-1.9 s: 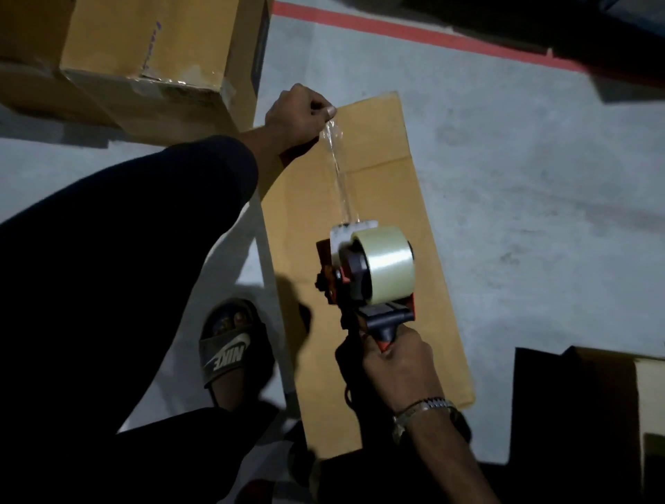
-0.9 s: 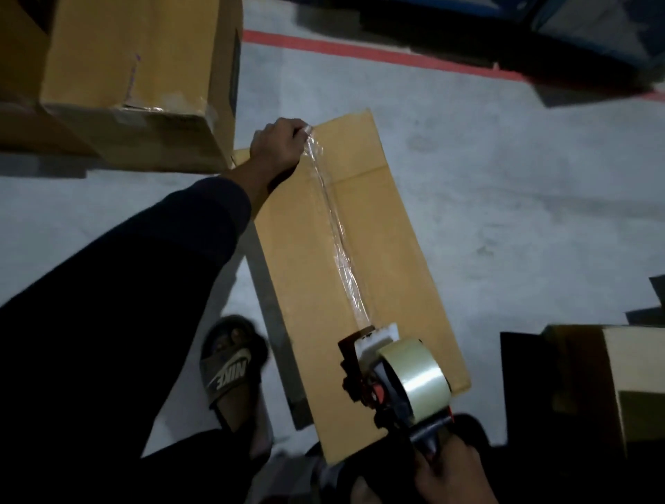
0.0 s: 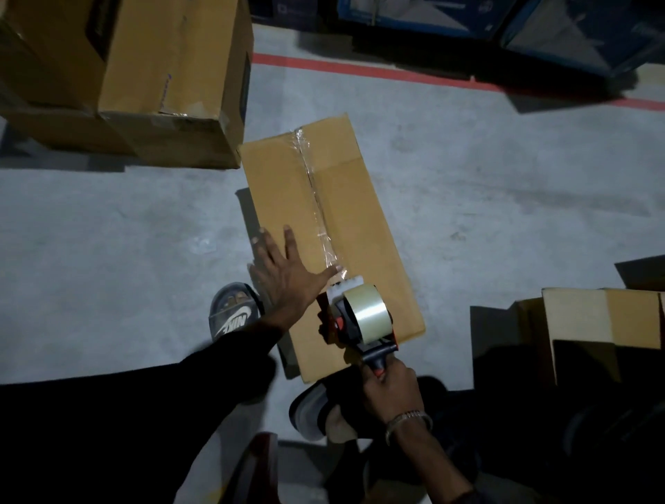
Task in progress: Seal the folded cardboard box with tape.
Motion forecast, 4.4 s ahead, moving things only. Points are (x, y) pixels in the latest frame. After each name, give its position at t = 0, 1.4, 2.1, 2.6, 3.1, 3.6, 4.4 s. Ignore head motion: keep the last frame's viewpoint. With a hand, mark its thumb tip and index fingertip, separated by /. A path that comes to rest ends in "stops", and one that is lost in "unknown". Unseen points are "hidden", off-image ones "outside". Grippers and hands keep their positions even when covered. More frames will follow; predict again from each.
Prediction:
long brown cardboard box: (328, 241) (325, 236) (328, 218) (323, 190) (324, 191) (325, 190) (338, 210)
red and black tape dispenser with clear tape roll: (359, 324) (386, 385) (378, 357) (361, 333) (358, 359) (480, 273) (432, 203)
left hand: (343, 263)/(286, 229) (333, 264)/(275, 230) (346, 349)/(353, 294) (343, 319)/(349, 268) (333, 317)/(352, 268) (373, 303)/(357, 262) (315, 324)/(339, 311)
right hand: (359, 365)/(372, 374) (393, 439)/(407, 441) (377, 397)/(391, 402) (348, 378)/(354, 385) (356, 366)/(360, 375) (451, 289)/(449, 299) (407, 245)/(414, 252)

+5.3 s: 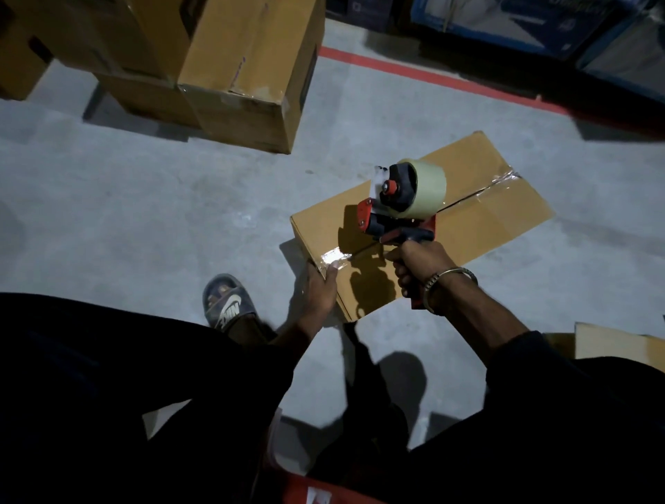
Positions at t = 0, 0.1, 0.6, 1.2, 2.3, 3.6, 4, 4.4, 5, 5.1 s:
long brown cardboard box: (421, 220) (422, 220) (439, 271) stops
red and black tape dispenser with clear tape roll: (403, 205) (405, 212) (400, 214) (393, 183) (334, 255) (331, 256) (333, 257) (332, 255) (329, 286) (326, 287)
left hand: (337, 259)/(321, 258) (338, 261)/(325, 257) (332, 267)/(322, 257) (319, 203)/(323, 218) (317, 175)/(311, 178) (312, 206)/(310, 208) (314, 216)/(316, 207) (316, 213)/(318, 205) (319, 213)/(312, 208) (319, 212)/(309, 210)
right hand: (394, 260)/(398, 261) (397, 265)/(399, 266) (386, 266)/(394, 264) (370, 237)/(377, 236) (325, 294)/(333, 305) (318, 294)/(323, 306) (317, 294)/(323, 307) (318, 297)/(326, 306) (319, 332)/(326, 339) (319, 332)/(325, 338)

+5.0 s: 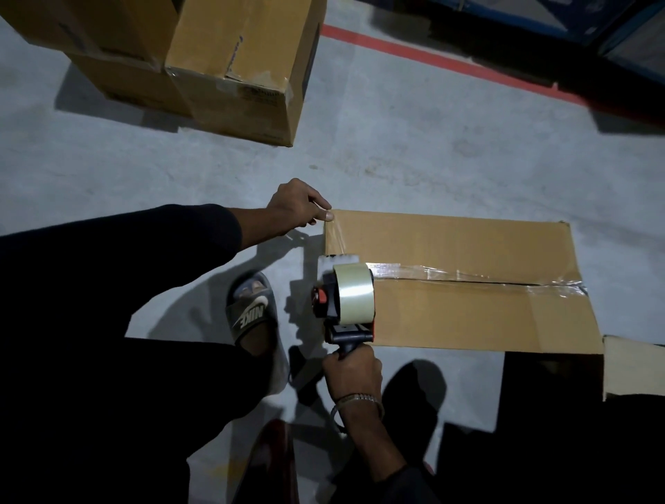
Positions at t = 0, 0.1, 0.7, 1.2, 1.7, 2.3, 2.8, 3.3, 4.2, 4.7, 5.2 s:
long brown cardboard box: (457, 279) (457, 279) (457, 279) (459, 280) (459, 282) (465, 254) stops
red and black tape dispenser with clear tape roll: (346, 301) (343, 303) (340, 338) (338, 346) (335, 347) (354, 318) (355, 335) (358, 339) (357, 344) (397, 356) (436, 368)
left hand: (332, 219)/(324, 213) (332, 217)/(320, 215) (329, 213)/(321, 219) (331, 254)/(323, 226) (315, 298)/(310, 303) (331, 265)/(329, 255) (349, 267)/(332, 249) (350, 266)/(340, 264) (363, 273)/(343, 262) (364, 269)/(345, 261) (337, 274)/(332, 278)
right hand: (337, 354)/(344, 361) (337, 355)/(343, 360) (332, 393)/(342, 398) (325, 396)/(336, 401) (321, 404)/(329, 407) (334, 365)/(343, 378) (352, 389)/(361, 394) (345, 397)/(347, 403) (339, 398)/(340, 405) unknown

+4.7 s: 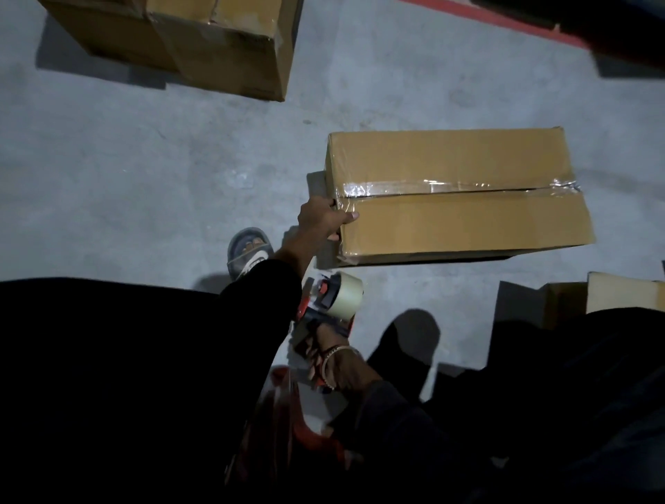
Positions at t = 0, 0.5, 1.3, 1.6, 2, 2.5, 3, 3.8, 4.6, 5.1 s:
long brown cardboard box: (457, 193) (460, 195) (470, 193) (467, 193) (470, 191) (463, 192) (472, 192) (360, 204) (297, 206) (293, 202)
red and black tape dispenser with clear tape roll: (392, 295) (429, 304) (438, 204) (431, 206) (426, 211) (413, 230) (415, 218) (438, 184) (429, 152) (468, 152)
left hand: (359, 216)/(341, 211) (332, 220)/(328, 226) (345, 265)/(352, 249) (354, 239)/(344, 232) (377, 233)/(355, 207) (342, 134)/(327, 141) (357, 210)/(340, 221) (234, 213)/(226, 223) (190, 219)/(190, 206) (367, 131)/(369, 186)

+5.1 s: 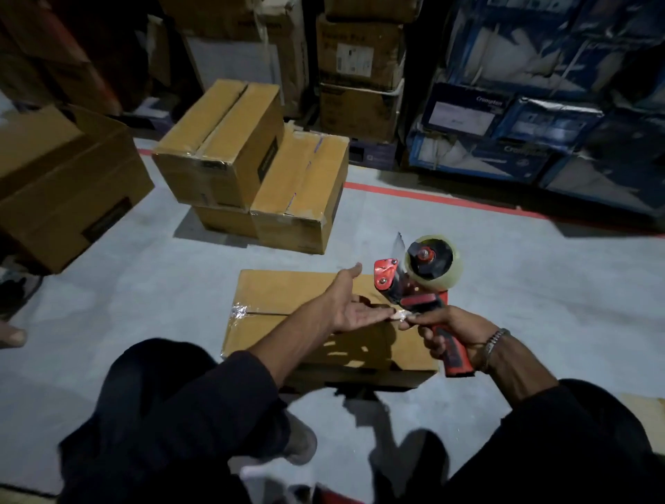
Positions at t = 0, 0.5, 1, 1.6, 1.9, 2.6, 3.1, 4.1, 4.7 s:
red and black tape dispenser with clear tape roll: (421, 279) (464, 275) (473, 246) (448, 281) (442, 290) (439, 293) (443, 288) (453, 328) (455, 328)
left hand: (370, 270)/(376, 302) (399, 305)/(403, 308) (423, 253)/(427, 251) (419, 266)/(421, 264) (417, 267)/(418, 265) (415, 278)/(409, 267) (412, 277)/(417, 279) (418, 277)/(420, 284) (424, 288)/(417, 287)
right hand: (409, 326)/(403, 333) (452, 322)/(446, 327) (450, 285)/(441, 290) (424, 315)/(422, 319) (426, 321)/(433, 327) (425, 321)/(431, 328) (427, 313)/(433, 324) (442, 362)/(440, 369) (437, 361)/(435, 370)

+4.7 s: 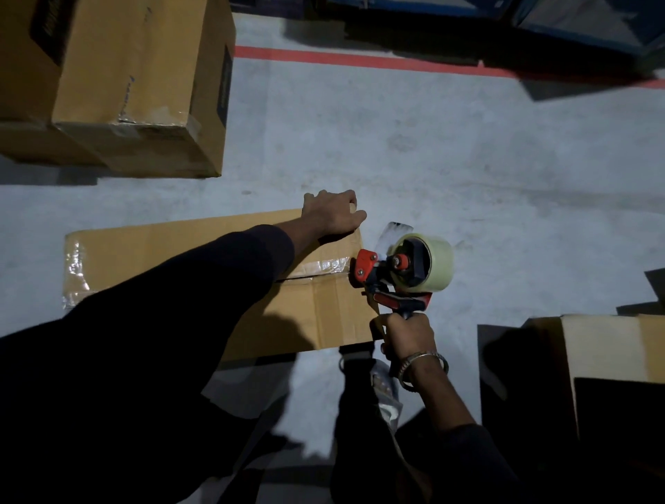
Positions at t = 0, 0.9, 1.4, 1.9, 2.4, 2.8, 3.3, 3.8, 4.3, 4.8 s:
long brown cardboard box: (218, 289) (217, 289) (218, 291) (215, 294) (219, 291) (221, 289) (220, 289) (220, 289) (223, 294) (217, 304)
red and black tape dispenser with clear tape roll: (403, 274) (412, 321) (412, 333) (399, 365) (392, 368) (391, 381) (396, 382) (402, 384) (464, 354) (430, 346)
left hand: (359, 214)/(351, 213) (368, 275)/(369, 267) (364, 300)/(370, 292) (375, 296)/(374, 296) (374, 299)/(372, 300) (375, 299)/(372, 300) (368, 296)/(371, 296) (386, 341)/(376, 313) (345, 357)/(380, 314) (235, 419)/(236, 365)
right hand: (380, 330)/(379, 334) (401, 374)/(399, 378) (398, 384)/(403, 394) (380, 420)/(389, 428) (359, 399)/(357, 411) (357, 398)/(362, 431) unknown

